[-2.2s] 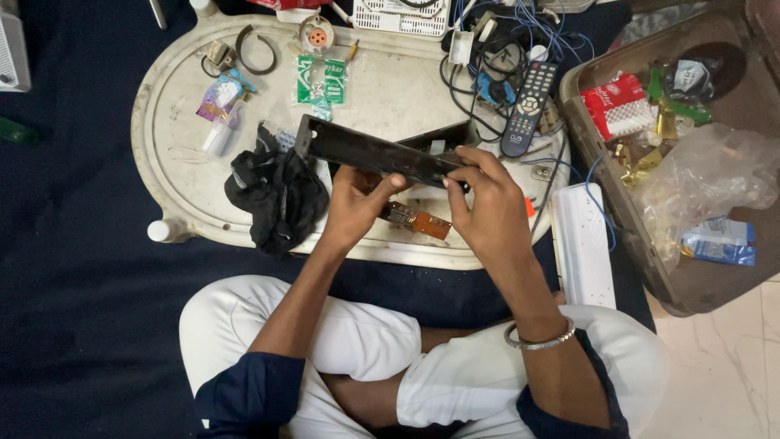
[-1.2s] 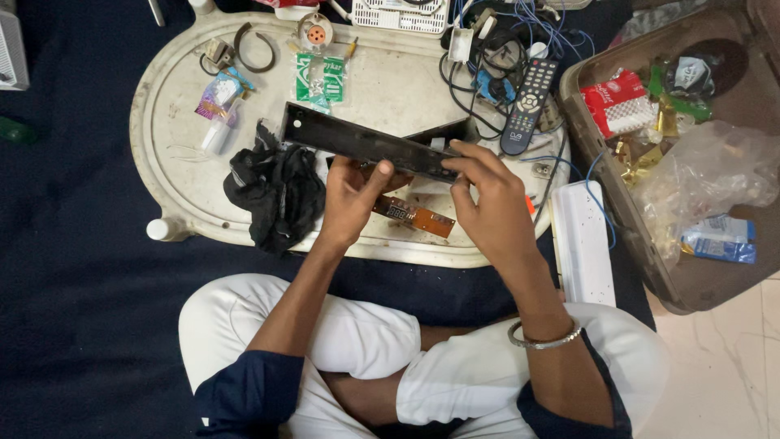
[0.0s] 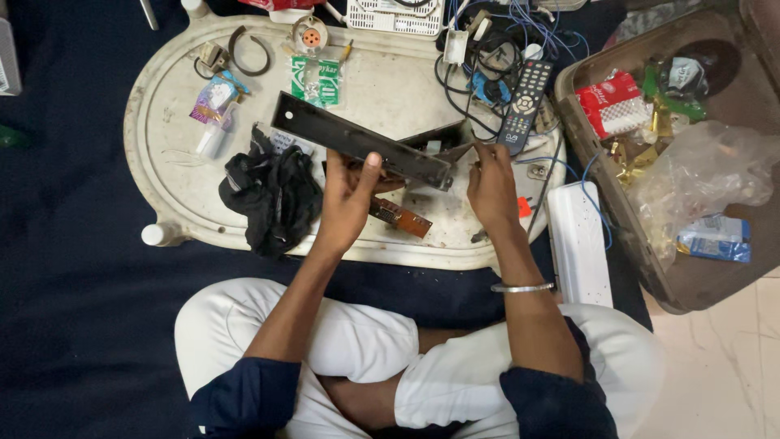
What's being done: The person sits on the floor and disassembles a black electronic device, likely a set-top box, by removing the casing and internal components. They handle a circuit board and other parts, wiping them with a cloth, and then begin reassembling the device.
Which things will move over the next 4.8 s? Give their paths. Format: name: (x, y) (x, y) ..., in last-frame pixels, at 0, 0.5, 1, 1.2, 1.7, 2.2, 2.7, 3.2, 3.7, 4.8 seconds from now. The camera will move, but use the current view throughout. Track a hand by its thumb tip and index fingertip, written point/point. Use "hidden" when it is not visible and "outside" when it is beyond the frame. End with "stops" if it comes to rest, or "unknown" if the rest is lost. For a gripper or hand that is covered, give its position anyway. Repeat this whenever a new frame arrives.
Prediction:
long black plastic front panel: (362, 140) (370, 145) (371, 146) (370, 145) (375, 138) (376, 141) (383, 148) stops
left hand: (374, 158)/(360, 133) (378, 159)/(373, 148) (381, 160)/(378, 153) (382, 158)/(375, 151) (386, 159)/(379, 153) (385, 162)/(381, 152) (401, 177)/(397, 151) (394, 172)/(397, 151) (390, 168)/(396, 152) (390, 170)/(397, 163)
right hand: (476, 167)/(476, 138) (480, 152)/(476, 127) (480, 154)/(483, 140) (482, 148)/(492, 138) (447, 184)/(451, 166) (441, 183)/(442, 166) (432, 182)/(428, 167) (432, 188)/(420, 168) (428, 192)/(418, 176) (439, 193)/(419, 172)

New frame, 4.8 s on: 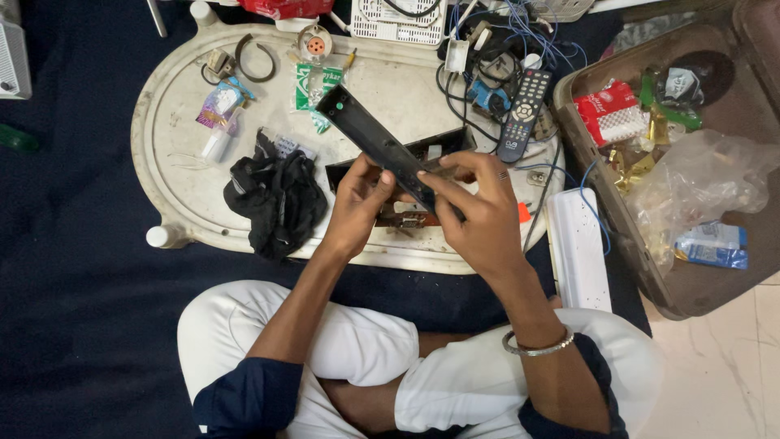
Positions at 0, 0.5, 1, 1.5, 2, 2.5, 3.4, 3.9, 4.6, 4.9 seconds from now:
long black plastic front panel: (384, 149) (377, 142) (345, 132) (340, 136) (329, 135) (291, 133) (342, 142) (365, 137) (388, 152) (385, 146)
black set-top box casing: (420, 151) (420, 151) (420, 151) (415, 151) (422, 167) (458, 111) (407, 148) (415, 152) (419, 155) (411, 150)
small orange circuit board: (408, 219) (408, 219) (408, 219) (408, 219) (411, 219) (458, 186) (430, 209) (420, 218) (373, 182) (353, 167)
left hand: (392, 172)/(399, 165) (372, 154)/(380, 156) (345, 143)/(353, 151) (336, 146)/(349, 152) (326, 149)/(338, 148) (293, 147)/(305, 144) (337, 153)/(349, 145) (361, 149)/(370, 148) (381, 161)/(387, 161) (383, 159)/(387, 159)
right hand: (441, 195)/(421, 174) (495, 154)/(491, 136) (489, 179)/(490, 142) (447, 197)/(430, 157) (446, 189)/(430, 172) (506, 149)/(507, 140) (444, 175)/(436, 153) (448, 176)/(455, 150) (492, 210)/(498, 177) (452, 209)/(467, 168)

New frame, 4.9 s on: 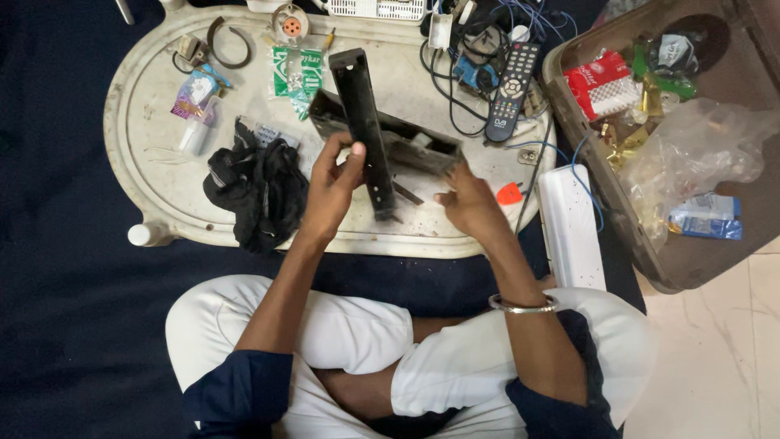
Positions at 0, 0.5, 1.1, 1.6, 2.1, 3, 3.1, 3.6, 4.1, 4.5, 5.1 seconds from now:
long black plastic front panel: (364, 134) (361, 136) (381, 146) (382, 150) (380, 146) (365, 138) stops
black set-top box casing: (390, 137) (348, 117) stops
left hand: (362, 147)/(367, 147) (357, 149)/(357, 144) (375, 159)/(377, 154) (377, 161)/(381, 157) (375, 155)/(381, 155) (365, 154)/(373, 152) stops
right hand: (440, 196)/(453, 153) (457, 184)/(483, 142) (450, 175)/(468, 161) (442, 170)/(480, 135) (449, 170)/(456, 165) (399, 173)/(415, 141) (399, 172)/(418, 142) (393, 177)/(400, 149) (392, 180)/(390, 142) (396, 179)/(399, 127) (396, 183)/(390, 147)

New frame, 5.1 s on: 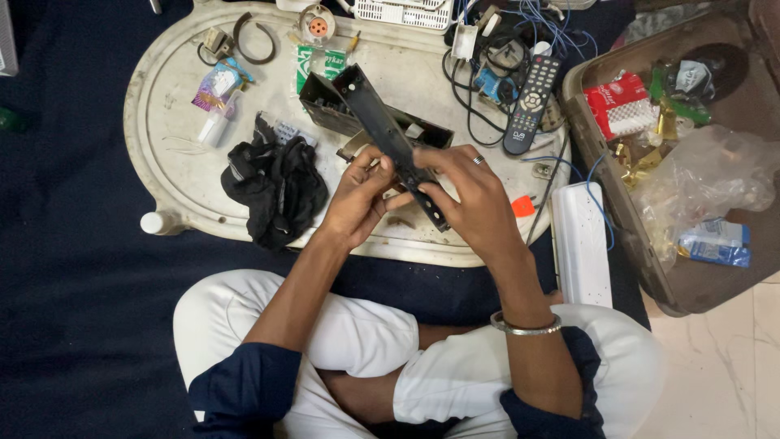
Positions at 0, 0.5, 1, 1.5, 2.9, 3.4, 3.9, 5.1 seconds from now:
long black plastic front panel: (390, 146) (388, 143) (385, 141) (394, 144) (380, 138) (382, 147) (383, 148) (373, 146)
left hand: (386, 160)/(394, 159) (385, 157)/(393, 156) (383, 156)/(391, 156) (395, 166)/(397, 161) (390, 164)/(390, 148) (396, 175)/(393, 155) (393, 175)/(393, 151) (381, 161)/(383, 142)
right hand: (420, 187)/(418, 151) (423, 194)/(414, 180) (421, 185)/(420, 173) (417, 192)/(421, 179) (423, 181)/(432, 176) (420, 182)/(431, 175) (419, 181)/(423, 172) (404, 203)/(414, 171)

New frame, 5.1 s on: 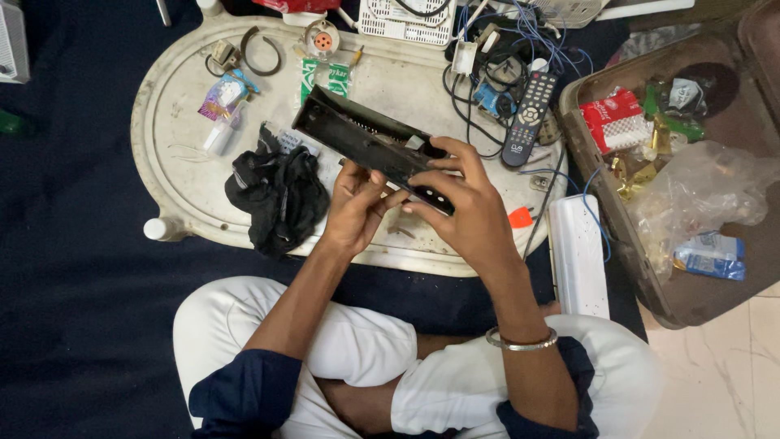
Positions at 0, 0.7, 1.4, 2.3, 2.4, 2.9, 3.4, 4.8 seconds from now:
long black plastic front panel: (374, 156) (369, 153) (372, 151) (368, 150) (368, 150) (369, 143) (374, 135) (363, 142)
left hand: (381, 170)/(383, 152) (375, 168)/(380, 150) (376, 169)/(379, 149) (399, 184)/(405, 177) (399, 184)/(405, 175) (398, 175)/(407, 171) (394, 175)/(403, 164) (387, 183)/(394, 172)

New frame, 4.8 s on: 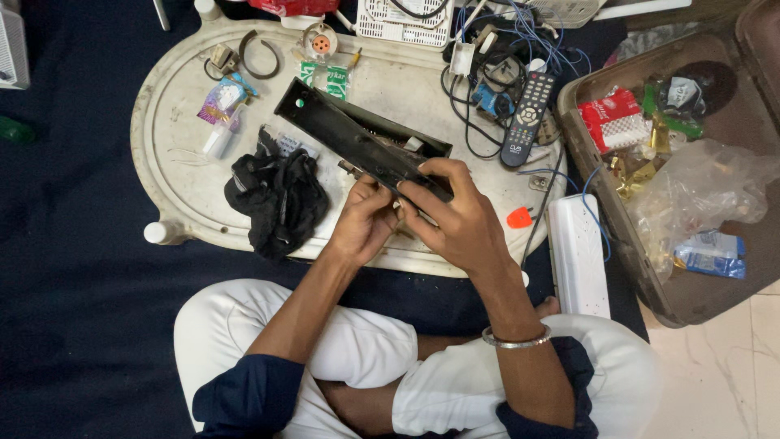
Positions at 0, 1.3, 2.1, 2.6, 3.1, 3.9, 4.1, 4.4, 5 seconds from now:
long black plastic front panel: (362, 144) (353, 148) (354, 149) (355, 148) (353, 151) (354, 148) (356, 149) (365, 157) (336, 147)
left hand: (386, 184)/(394, 174) (388, 184)/(397, 176) (390, 186)/(395, 174) (392, 192)/(392, 175) (395, 193)/(391, 173) (393, 191)/(391, 171) (381, 183)/(384, 162) (349, 173)/(375, 137) (314, 155)/(340, 128)
right hand: (401, 207)/(403, 185) (396, 208)/(403, 175) (395, 207)/(404, 173) (398, 205)/(406, 171) (396, 207)/(404, 173) (400, 205)/(406, 173) (404, 204)/(409, 171) (403, 206)/(413, 155) (428, 183)/(445, 148)

